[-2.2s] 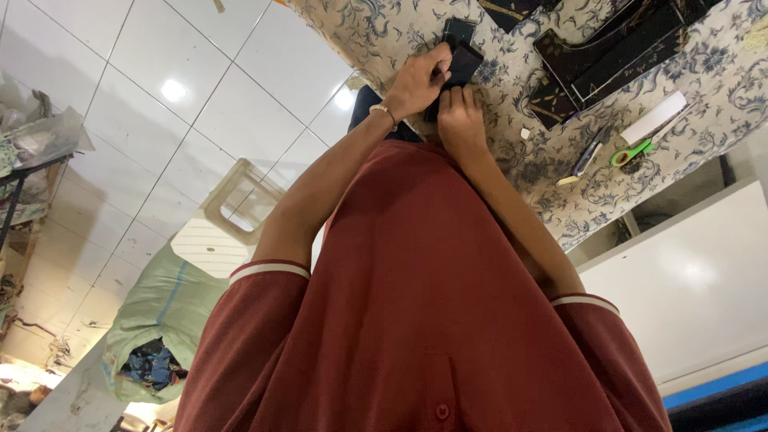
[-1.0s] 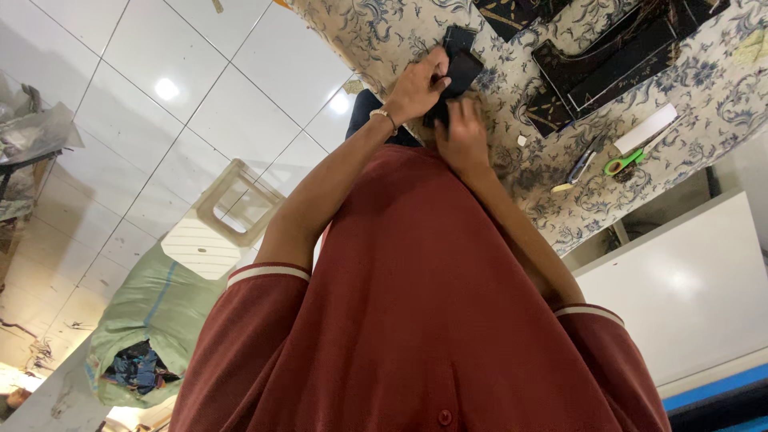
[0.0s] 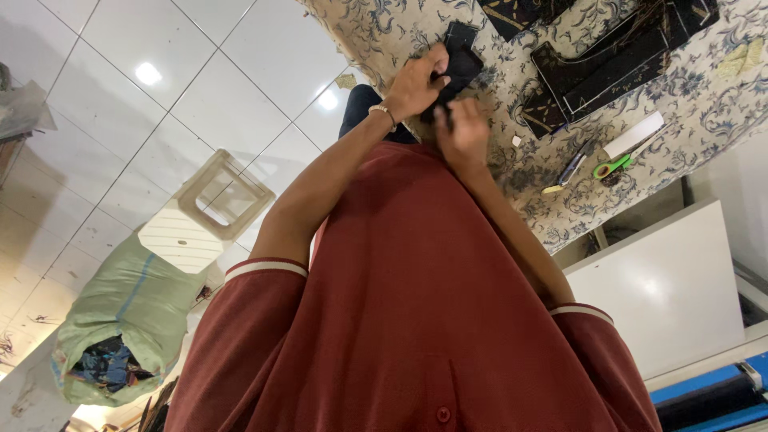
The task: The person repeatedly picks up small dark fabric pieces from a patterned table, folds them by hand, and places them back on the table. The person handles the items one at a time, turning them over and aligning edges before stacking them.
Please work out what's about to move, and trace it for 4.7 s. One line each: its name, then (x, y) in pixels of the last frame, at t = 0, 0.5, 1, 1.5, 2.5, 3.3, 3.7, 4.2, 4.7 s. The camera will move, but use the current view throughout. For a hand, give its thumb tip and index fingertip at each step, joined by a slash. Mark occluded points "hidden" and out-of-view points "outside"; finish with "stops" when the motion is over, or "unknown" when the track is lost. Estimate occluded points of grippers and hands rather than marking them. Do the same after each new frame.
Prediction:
long black fabric strip stack: (451, 64) (448, 65) (449, 65) (449, 67) (450, 68) (442, 82) (442, 77) (433, 71) (439, 77)
black fabric strip stack with pale edges: (460, 72) (459, 75) (460, 75) (463, 75) (454, 84) (617, 109) (556, 92) (570, 88) (570, 88)
left hand: (446, 78)/(439, 66) (433, 80)/(445, 88) (449, 80)/(442, 70) (437, 82)/(447, 82) (435, 81)/(430, 57) (435, 100)/(425, 79) (444, 94)/(444, 54) (434, 85)/(429, 72) (433, 87)/(430, 66)
right hand: (444, 111)/(451, 111) (447, 114)/(447, 104) (457, 104)/(461, 102) (446, 116)/(444, 103) (450, 88)/(454, 77) (644, 119)/(659, 109) (543, 126)/(560, 103) (506, 161)/(520, 152) (506, 148)/(509, 144)

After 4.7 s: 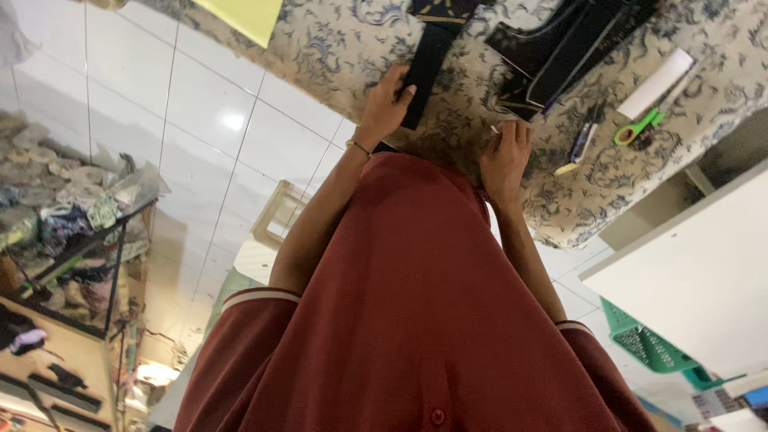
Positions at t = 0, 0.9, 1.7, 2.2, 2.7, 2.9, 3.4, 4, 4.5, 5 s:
long black fabric strip stack: (426, 72) (433, 67) outside outside stops
small dark fabric piece stack: hidden hidden hidden hidden hidden outside outside outside (408, 43) (422, 55)
left hand: (413, 87)/(407, 67) (414, 85)/(411, 66) outside (407, 16)/outside outside outside outside outside (405, 51)/(407, 32) (406, 68)/(413, 58)
right hand: (497, 133)/(498, 128) (432, 85)/(427, 77) (465, 117)/(467, 115) (484, 135)/(487, 129) (532, 123)/(559, 114) (533, 122)/(541, 132) (439, 109)/(454, 114) (437, 62)/(449, 66) (419, 47)/(417, 40) (435, 53)/(440, 30)

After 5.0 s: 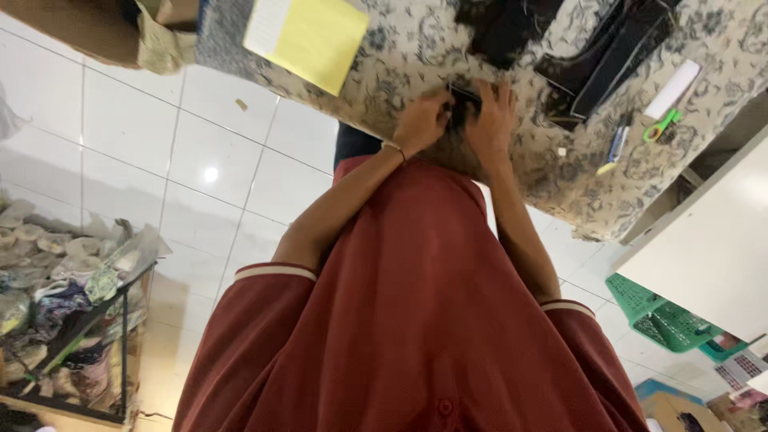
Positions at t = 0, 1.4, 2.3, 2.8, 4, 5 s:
small dark fabric piece stack: (462, 106) (451, 116) (448, 116) (451, 109) (444, 115) (439, 117)
left hand: (444, 118)/(450, 107) (446, 104)/(444, 98) (436, 117)/(448, 111) (442, 103)/(436, 104) (436, 122)/(438, 115) (427, 108)/(438, 110)
right hand: (475, 103)/(481, 82) (453, 127)/(457, 129) (459, 122)/(456, 118) (442, 134)/(450, 118) (459, 123)/(454, 118) (447, 135)/(445, 124)

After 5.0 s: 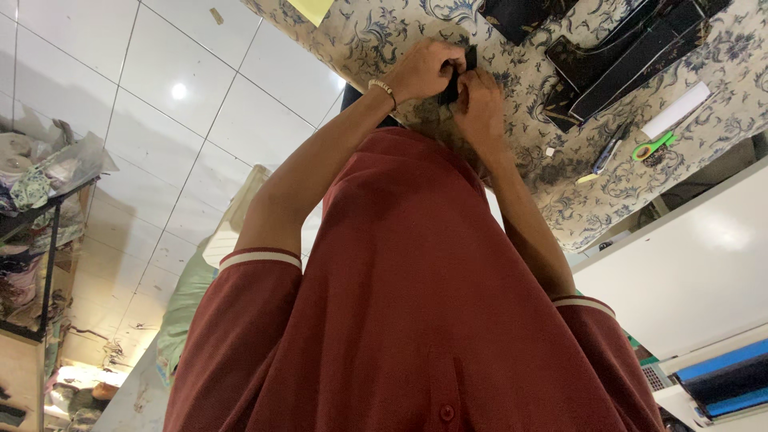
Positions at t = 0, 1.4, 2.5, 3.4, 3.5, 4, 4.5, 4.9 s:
small dark fabric piece stack: (457, 78) (450, 69) (452, 72) (457, 68) (464, 78) (491, 92) (490, 80) (492, 78)
left hand: (446, 66)/(458, 69) (443, 66)/(438, 62) (460, 79)/(468, 69) (462, 77)/(464, 73) (467, 81)/(468, 73) (486, 85)/(476, 77) (477, 71)/(484, 71) (477, 72)/(485, 74)
right hand: (462, 101)/(463, 87) (436, 102)/(443, 84) (448, 93)/(447, 85) (455, 89)/(460, 84) (469, 82)/(469, 85) (519, 85)/(515, 92) (481, 107)/(485, 99) (488, 102)/(492, 91)

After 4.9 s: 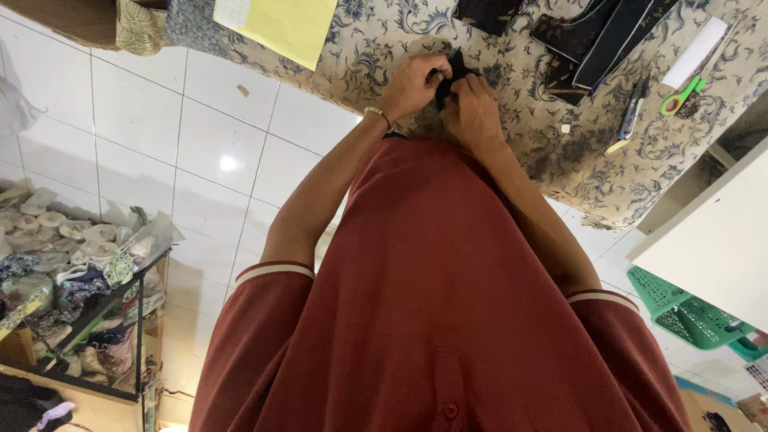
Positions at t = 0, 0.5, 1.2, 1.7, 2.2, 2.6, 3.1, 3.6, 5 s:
small dark fabric piece stack: (452, 77) (449, 76) (450, 74) (445, 71) (440, 76) (442, 74) (445, 70) (439, 76) (432, 77)
left hand: (438, 75)/(445, 75) (433, 73)/(444, 74) (443, 68)/(435, 64) (433, 66)/(435, 66) (434, 77)/(440, 70) (440, 71)/(431, 66) (429, 69)/(431, 69) (425, 80)/(436, 77) (426, 75)/(437, 68)
right hand: (454, 99)/(454, 89) (451, 100)/(451, 89) (452, 94)/(456, 89) (441, 101)/(442, 93) (454, 89)/(452, 80) (456, 83)/(459, 85) (441, 98)/(439, 89) (453, 86)/(450, 79) (448, 89)/(441, 84)

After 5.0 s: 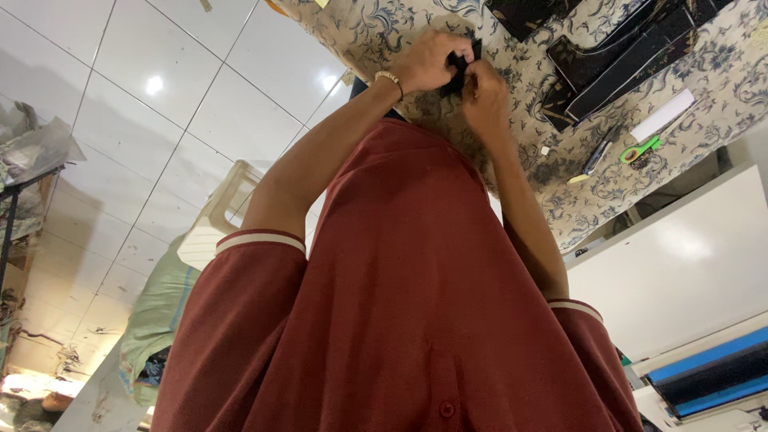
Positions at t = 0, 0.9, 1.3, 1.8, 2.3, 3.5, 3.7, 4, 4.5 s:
right hand: (474, 85)/(471, 78) (456, 92)/(459, 84) (471, 82)/(472, 77) (472, 89)/(475, 82) (457, 91)/(458, 89) (473, 84)/(471, 80) stops

